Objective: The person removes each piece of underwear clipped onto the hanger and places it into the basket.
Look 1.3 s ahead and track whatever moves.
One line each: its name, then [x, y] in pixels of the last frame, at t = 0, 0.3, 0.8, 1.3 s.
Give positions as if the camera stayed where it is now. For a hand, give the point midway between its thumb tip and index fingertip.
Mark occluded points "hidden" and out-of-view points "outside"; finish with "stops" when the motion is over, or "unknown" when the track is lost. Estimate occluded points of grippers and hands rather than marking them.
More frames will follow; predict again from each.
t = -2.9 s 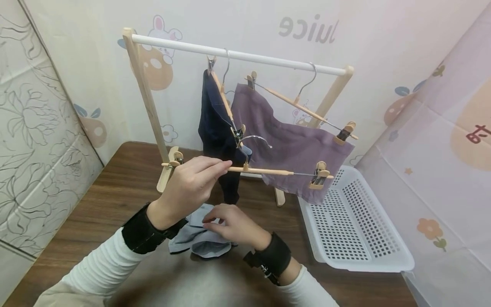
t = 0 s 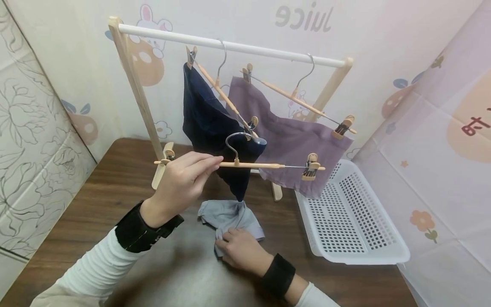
gray underwear: [229, 221] [224, 227] [268, 231] [386, 205]
right hand: [226, 249] [242, 230] [309, 213] [431, 169]

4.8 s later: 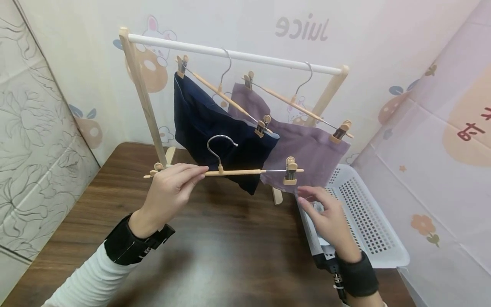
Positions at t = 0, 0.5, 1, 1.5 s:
wooden clip hanger: [221, 173] [166, 165] [121, 108] [127, 74]
left hand: [211, 174] [155, 169] [104, 110] [95, 84]
right hand: [308, 196] [292, 195] [294, 197] [292, 201]

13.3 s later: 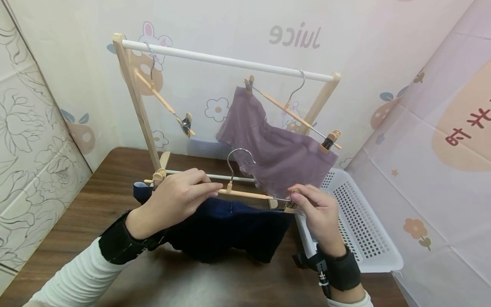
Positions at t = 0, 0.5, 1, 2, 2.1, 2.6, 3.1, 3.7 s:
wooden clip hanger: [229, 192] [228, 191] [228, 194] [229, 186] [231, 185] [235, 183] [241, 183] [248, 183]
navy underwear: [218, 229] [168, 242] [170, 244] [173, 242] [174, 242] [177, 244] [181, 243] [184, 245]
left hand: [224, 191] [223, 191] [223, 193] [226, 186] [227, 186] [232, 185] [238, 186] [247, 185]
right hand: [298, 193] [296, 193] [296, 196] [295, 201] [291, 200] [281, 194] [268, 182] [269, 179]

